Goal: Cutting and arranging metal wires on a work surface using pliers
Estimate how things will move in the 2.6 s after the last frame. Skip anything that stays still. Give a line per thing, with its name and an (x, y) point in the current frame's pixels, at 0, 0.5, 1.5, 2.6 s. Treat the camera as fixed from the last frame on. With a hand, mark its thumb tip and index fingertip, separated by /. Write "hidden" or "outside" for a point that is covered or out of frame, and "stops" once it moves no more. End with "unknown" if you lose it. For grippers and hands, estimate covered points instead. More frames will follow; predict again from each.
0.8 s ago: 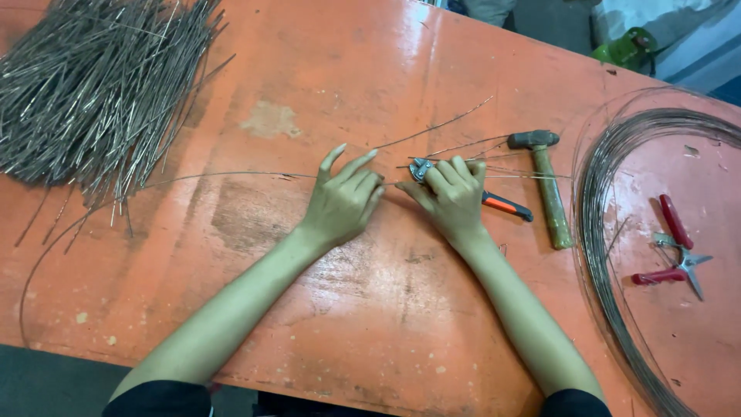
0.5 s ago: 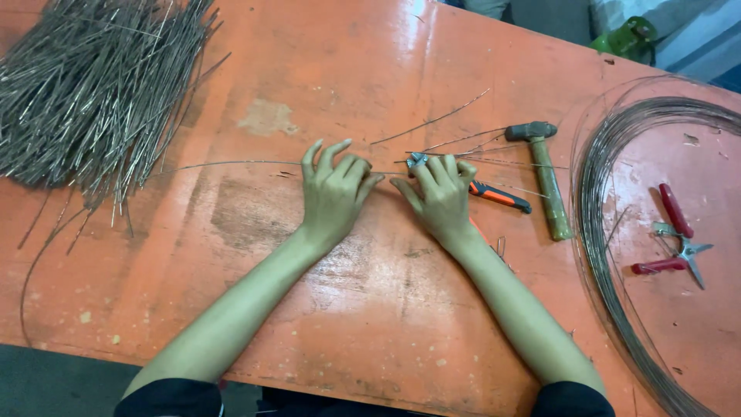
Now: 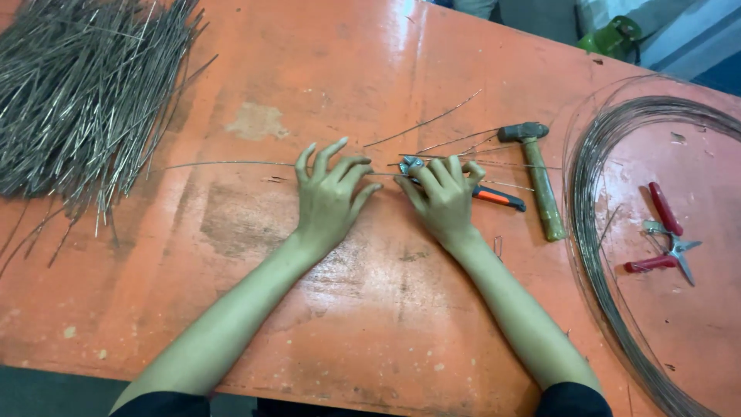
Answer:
long thin metal wire: (377, 174) (376, 182) (377, 182) (360, 173)
left hand: (381, 182)/(369, 173) (372, 186)/(370, 187) (376, 187)/(366, 185) (369, 180)/(352, 177)
right hand: (396, 176)/(412, 175) (397, 181)/(413, 184) (408, 179)/(431, 182) (410, 162)/(480, 118)

